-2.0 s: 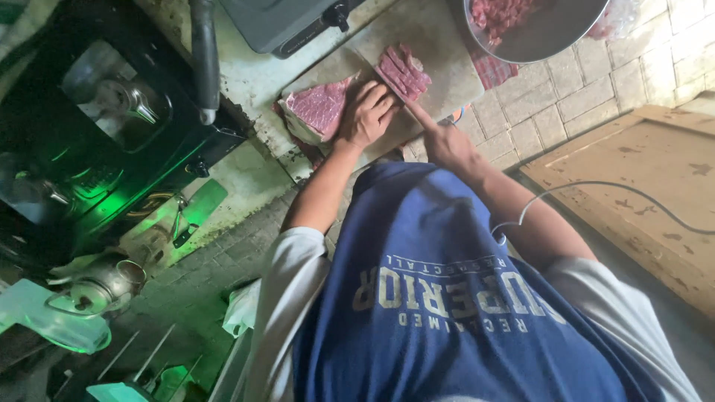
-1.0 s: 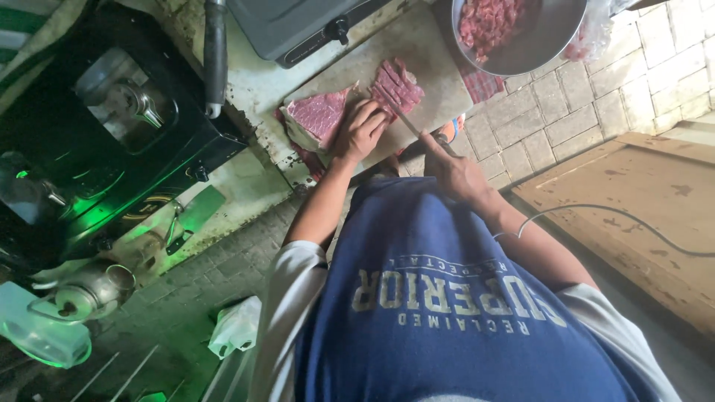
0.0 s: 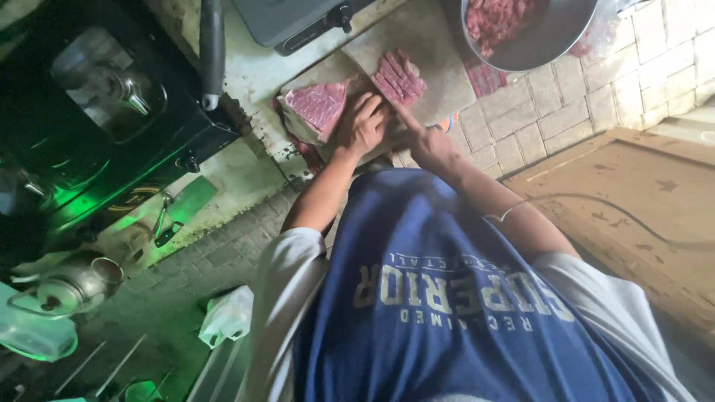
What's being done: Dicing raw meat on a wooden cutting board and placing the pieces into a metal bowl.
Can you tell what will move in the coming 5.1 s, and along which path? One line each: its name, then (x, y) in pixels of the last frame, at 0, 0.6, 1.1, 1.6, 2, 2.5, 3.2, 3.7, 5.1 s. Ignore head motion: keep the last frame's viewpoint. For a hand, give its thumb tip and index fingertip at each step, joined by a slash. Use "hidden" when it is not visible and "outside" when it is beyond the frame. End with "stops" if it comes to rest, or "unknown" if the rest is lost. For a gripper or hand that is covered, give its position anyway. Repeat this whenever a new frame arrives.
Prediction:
kitchen knife: (387, 96) (406, 121) (397, 108) (408, 119) (431, 142) (468, 130) (457, 126) (452, 116) (440, 121)
cut pieces of raw meat: (398, 79) (398, 81) (398, 80) (399, 80) (395, 80) (407, 87) (410, 85) (409, 101) (413, 105)
left hand: (391, 114)/(390, 107) (390, 114)/(389, 111) (386, 110)/(386, 108) (387, 109)/(387, 105) (387, 109)/(387, 107) (398, 94)/(421, 70) (403, 97)/(408, 74) (415, 123)/(399, 83) (422, 111)/(419, 88)
right hand: (415, 141)/(398, 101) (423, 154)/(415, 122) (425, 142)/(406, 111) (440, 157)/(421, 127) (461, 185)/(444, 147) (477, 183)/(485, 149) (471, 172)/(472, 137) (466, 163)/(468, 128) (448, 165)/(448, 131)

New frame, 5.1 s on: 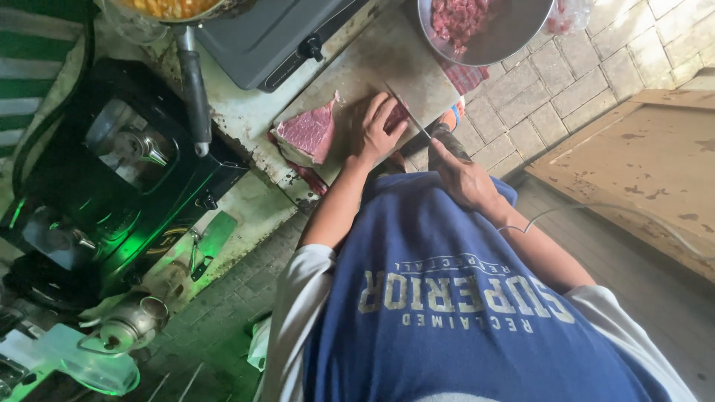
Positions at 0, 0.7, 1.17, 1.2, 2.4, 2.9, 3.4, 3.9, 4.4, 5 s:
kitchen knife: (422, 128) (414, 120) (399, 103) (400, 99) (420, 130) (408, 116) (388, 95) (387, 92) (399, 108) (404, 117)
cut pieces of raw meat: (394, 117) (394, 111) (395, 105) (396, 102) (395, 116) (394, 112) (392, 108) (391, 116) (396, 112) (394, 110)
left hand: (405, 121)/(396, 100) (397, 112)/(396, 100) (398, 109)/(399, 99) (399, 110)/(400, 100) (402, 116)/(397, 107) (395, 114)/(393, 103) (394, 113)/(393, 105) (399, 118)/(393, 106) (401, 118)/(397, 115) (399, 119)/(397, 115)
right hand: (439, 169)/(432, 137) (440, 163)/(426, 130) (426, 143)/(410, 107) (427, 141)/(410, 107) (442, 170)/(431, 136) (430, 153)/(415, 117) (419, 134)/(401, 103) (409, 129)/(396, 98) (425, 147)/(411, 116) (429, 155)/(417, 124)

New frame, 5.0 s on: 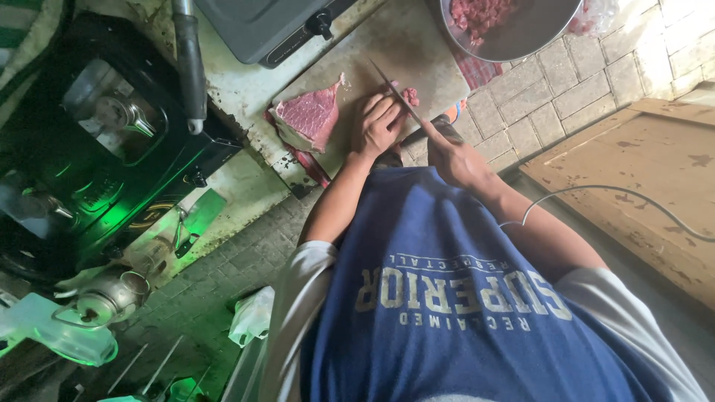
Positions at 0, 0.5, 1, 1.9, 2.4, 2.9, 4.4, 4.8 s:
kitchen knife: (410, 108) (420, 123) (417, 120) (389, 87) (406, 115) (390, 97) (406, 115) (399, 111)
left hand: (405, 110)/(403, 107) (400, 111)/(400, 105) (397, 109)/(397, 105) (399, 110)/(397, 105) (396, 114)/(395, 114) (396, 116)/(395, 113) (392, 110)/(388, 112) (390, 110)/(387, 109)
right hand: (432, 151)/(423, 118) (445, 168)/(434, 135) (441, 163)/(431, 131) (416, 128)/(401, 95) (430, 157)/(417, 124) (417, 141)/(402, 106) (435, 154)/(419, 124) (430, 149)/(412, 120)

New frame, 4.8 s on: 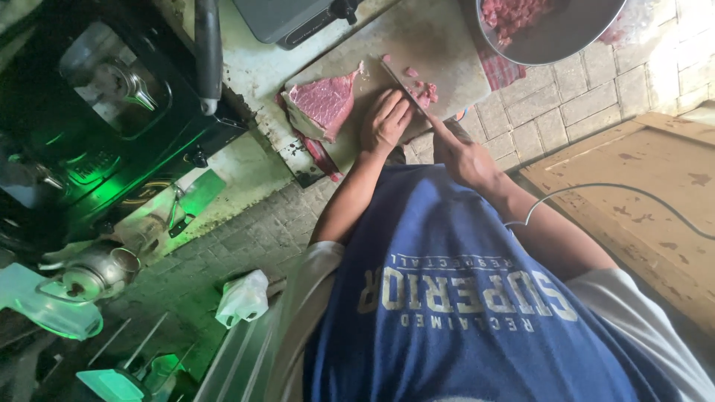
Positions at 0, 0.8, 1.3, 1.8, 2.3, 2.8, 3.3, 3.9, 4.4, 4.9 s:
kitchen knife: (419, 106) (422, 109) (414, 93) (421, 117) (422, 119) (421, 119) (402, 89) (420, 113) (419, 122) (411, 116)
left hand: (409, 104)/(406, 103) (408, 106)/(406, 105) (409, 110)/(405, 101) (403, 109)/(405, 110) (403, 109)/(404, 108) (402, 108)/(404, 105) (404, 111)/(405, 110) (404, 113)/(404, 114) stops
right hand: (446, 148)/(431, 117) (443, 148)/(430, 116) (446, 141)/(429, 105) (447, 161)/(437, 126) (449, 162)/(435, 130) (445, 161)/(433, 128) (429, 132)/(414, 98) (442, 155)/(432, 120) (445, 165)/(435, 132) (433, 158)/(421, 124)

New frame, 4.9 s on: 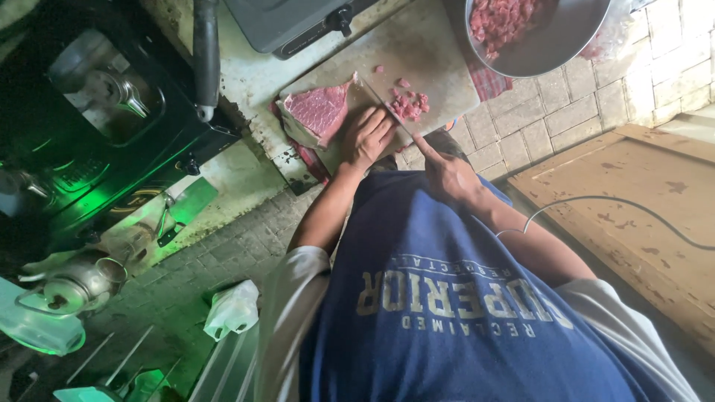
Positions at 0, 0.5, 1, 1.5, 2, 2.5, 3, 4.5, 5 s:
kitchen knife: (404, 126) (392, 113) (391, 112) (411, 106) (400, 113) (409, 133) (408, 135) (398, 130) (394, 126)
right hand: (426, 166)/(414, 133) (420, 154)/(407, 122) (417, 152)/(405, 119) (428, 148)/(416, 113) (430, 157)/(416, 126) (444, 181)/(429, 149) (436, 179)/(421, 147) (421, 162)/(408, 135) (418, 157)/(403, 129)

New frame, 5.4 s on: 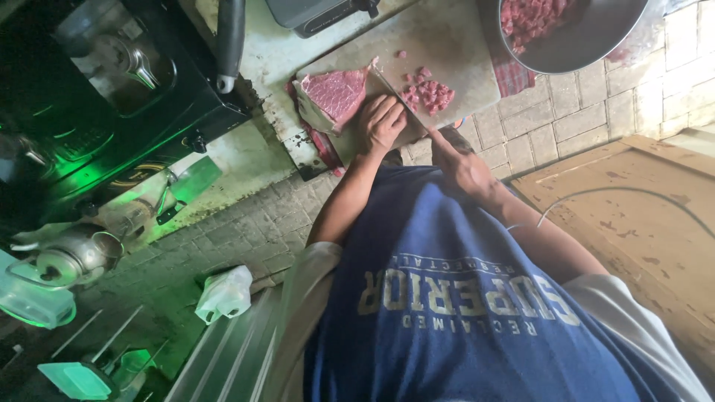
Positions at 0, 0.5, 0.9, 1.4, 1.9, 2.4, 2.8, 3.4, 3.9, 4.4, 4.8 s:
kitchen knife: (417, 116) (431, 108) (441, 102) (454, 98) (438, 97) (441, 96) (419, 82) (420, 82) (417, 81) (417, 82) (433, 114)
left hand: (402, 109)/(403, 106) (403, 114)/(404, 116) (400, 117)/(402, 116) (415, 85)/(416, 76) (413, 93)/(410, 83) (417, 94)/(417, 92) (417, 88)/(416, 83) (412, 86)/(416, 89) (415, 88)/(417, 90) (413, 86)/(412, 89) (406, 83)/(410, 83)
right hand: (440, 158)/(431, 126) (452, 154)/(446, 122) (454, 146)/(453, 109) (459, 142)/(463, 103) (450, 144)/(447, 104) (455, 144)/(452, 104) (439, 130)/(431, 97) (435, 130)/(427, 94) (433, 127)/(425, 95) (434, 133)/(430, 100) (450, 158)/(449, 127)

